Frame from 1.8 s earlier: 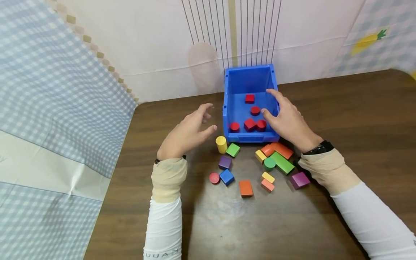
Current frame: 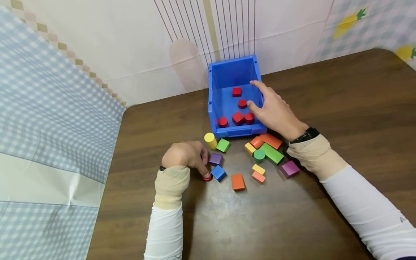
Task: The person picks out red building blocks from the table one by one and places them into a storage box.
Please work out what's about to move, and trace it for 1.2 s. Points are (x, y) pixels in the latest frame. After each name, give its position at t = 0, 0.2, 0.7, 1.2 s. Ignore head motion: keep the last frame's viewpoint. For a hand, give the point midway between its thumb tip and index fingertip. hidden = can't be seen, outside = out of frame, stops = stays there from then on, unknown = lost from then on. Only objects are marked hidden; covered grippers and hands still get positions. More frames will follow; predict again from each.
short red cylinder block: (207, 178) (205, 176) (199, 172) (201, 147)
left hand: (208, 171) (210, 173) (205, 170) (207, 149)

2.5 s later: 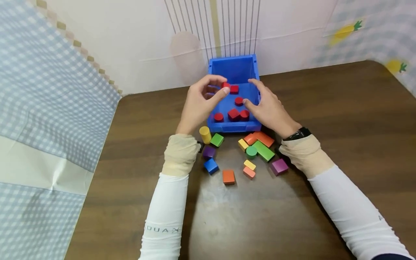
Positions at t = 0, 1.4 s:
short red cylinder block: (226, 86) (247, 80)
left hand: (230, 86) (250, 80)

